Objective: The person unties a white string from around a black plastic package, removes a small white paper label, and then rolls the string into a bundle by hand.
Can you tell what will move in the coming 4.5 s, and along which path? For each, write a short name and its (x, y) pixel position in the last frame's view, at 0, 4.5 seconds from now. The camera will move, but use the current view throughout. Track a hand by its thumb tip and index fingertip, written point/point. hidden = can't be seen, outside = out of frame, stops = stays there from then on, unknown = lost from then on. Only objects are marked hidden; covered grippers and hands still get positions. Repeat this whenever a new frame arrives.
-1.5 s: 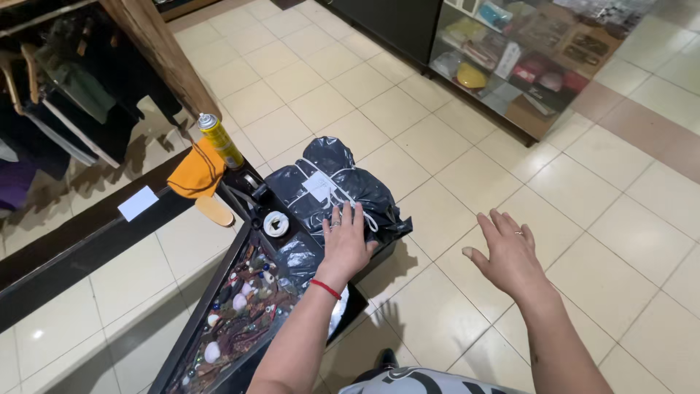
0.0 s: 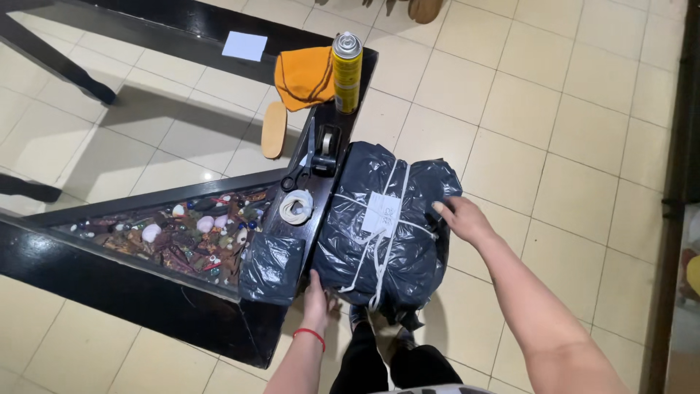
black plastic package: (385, 228) outside
white string: (385, 239) outside
small white paper label: (382, 214) outside
left hand: (312, 270)/(328, 280) outside
right hand: (435, 204)/(442, 206) outside

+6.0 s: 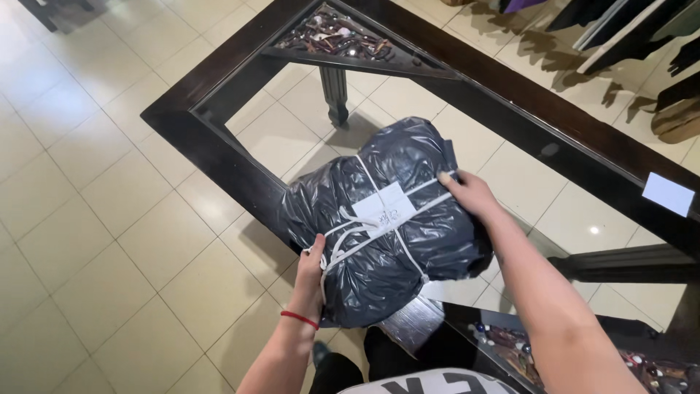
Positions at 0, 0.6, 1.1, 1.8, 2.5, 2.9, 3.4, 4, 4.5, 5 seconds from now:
black plastic package: (383, 219) (370, 195) (356, 167) (350, 165) stops
white string: (366, 228) (343, 175) (331, 141) (311, 144) (315, 159) (311, 161) (302, 158) (321, 136) stops
small white paper label: (384, 210) (370, 168) (353, 136) (345, 131) (345, 131) (345, 131) (345, 131) (347, 130) (351, 95) (470, 89)
left hand: (324, 228)/(318, 242) (323, 248)/(315, 266) (326, 192)/(324, 179) (318, 184)/(322, 178) (345, 212)/(344, 205) (349, 213)/(350, 213) (334, 194)/(336, 196) (330, 179)/(331, 169) (340, 147)/(322, 97) (438, 108)/(433, 103)
right hand: (435, 174)/(451, 175) (398, 218)/(426, 194) (392, 173)/(413, 155) (353, 188)/(355, 193) (361, 197)/(354, 206) (359, 183)/(350, 194) (377, 176)/(368, 185) (352, 162)/(359, 166) (400, 113)/(393, 111) (488, 151)/(509, 136)

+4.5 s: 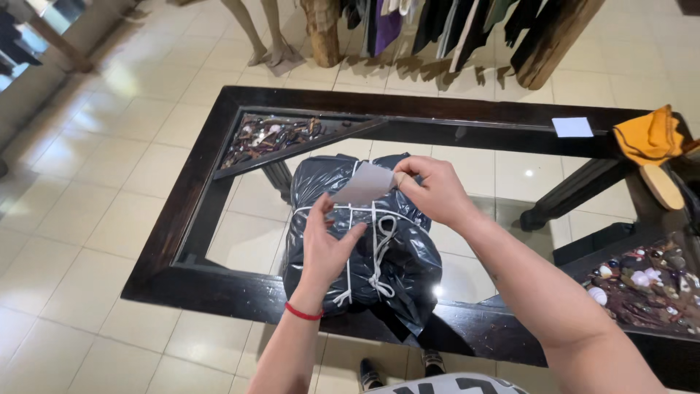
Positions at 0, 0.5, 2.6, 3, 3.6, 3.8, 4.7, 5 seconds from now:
small white paper label: (365, 184) (457, 141) (591, 116) (592, 115) (582, 119) stops
left hand: (364, 226)/(324, 195) (432, 160)/(425, 158) unknown
right hand: (398, 176)/(392, 178) (486, 172)/(487, 153) (553, 140)/(566, 130) (552, 137)/(571, 127) (478, 153)/(492, 118) (418, 198)/(422, 158) (387, 250)/(383, 240) (386, 258)/(385, 253)

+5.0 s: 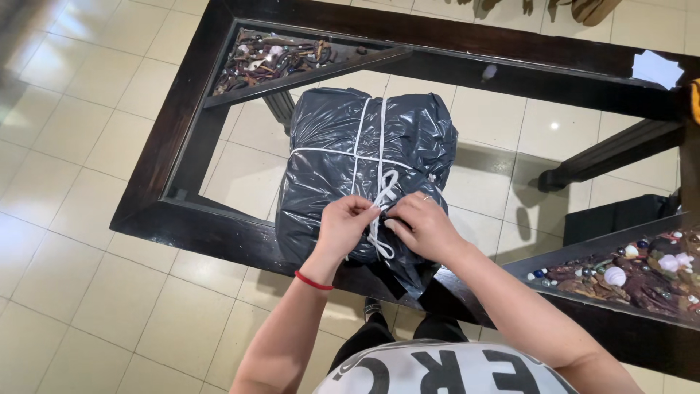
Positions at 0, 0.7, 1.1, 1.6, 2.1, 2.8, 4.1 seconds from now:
black plastic package: (366, 181) (366, 181) (366, 181) (366, 181) (366, 181) (360, 182) (337, 175)
white string: (381, 202) (343, 168) (344, 159) (402, 179) (494, 108) (483, 166) (503, 223)
left hand: (377, 210)/(374, 206) (248, 65)/(234, 59) (299, 207)/(259, 202) (439, 281)/(439, 279) (393, 246)/(389, 199) (421, 265)/(425, 257) (279, 245)/(275, 255)
right hand: (388, 220)/(388, 215) (384, 229)/(369, 198) (362, 240)/(360, 213) (399, 178)/(378, 176) (592, 111)/(572, 109) (532, 199)/(531, 201) (453, 213)/(454, 194)

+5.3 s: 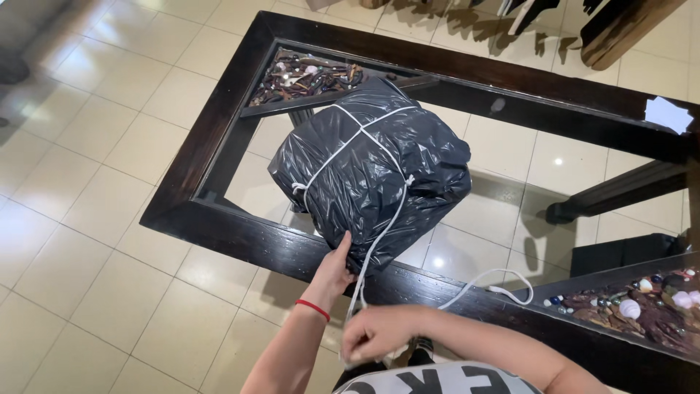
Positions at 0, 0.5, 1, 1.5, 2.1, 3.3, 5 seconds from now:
white string: (383, 235) (400, 195) (361, 185) (315, 184) (298, 198) (428, 174) (443, 185)
left hand: (349, 232)/(358, 242) (324, 205)/(306, 185) (336, 191)/(329, 181) (320, 210)/(320, 213) (262, 205)/(273, 208) (296, 220)/(292, 227) (312, 214)/(307, 221)
right hand: (354, 353)/(349, 360) (394, 201)/(411, 189) (355, 218)/(355, 210) (312, 228)/(311, 218) (334, 187)/(340, 185) (623, 103)/(622, 100) (619, 128)/(626, 133)

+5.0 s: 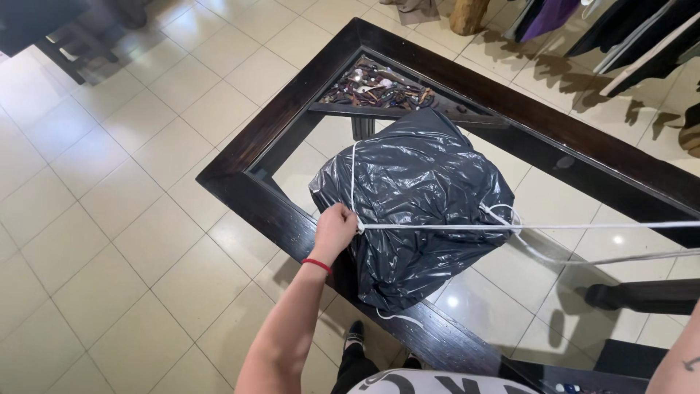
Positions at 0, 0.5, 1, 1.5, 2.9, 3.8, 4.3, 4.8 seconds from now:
black plastic package: (413, 206) (413, 206) (413, 206) (418, 200) (450, 156) (447, 159) (434, 158) (433, 156)
white string: (492, 228) (527, 247) (565, 262) (571, 263) (621, 328) (658, 328) (610, 313) (600, 313)
left hand: (356, 216)/(349, 221) (303, 186)/(311, 190) (321, 213)/(316, 218) (362, 256)/(367, 265) (360, 188)/(371, 195) (350, 225)/(367, 236) (430, 231)/(429, 249) (425, 199)/(432, 216)
right hand: outside (680, 236)/(686, 232) (567, 230)/(577, 228) (510, 221)/(526, 217) outside outside (486, 248)/(499, 232) (462, 266)/(461, 270)

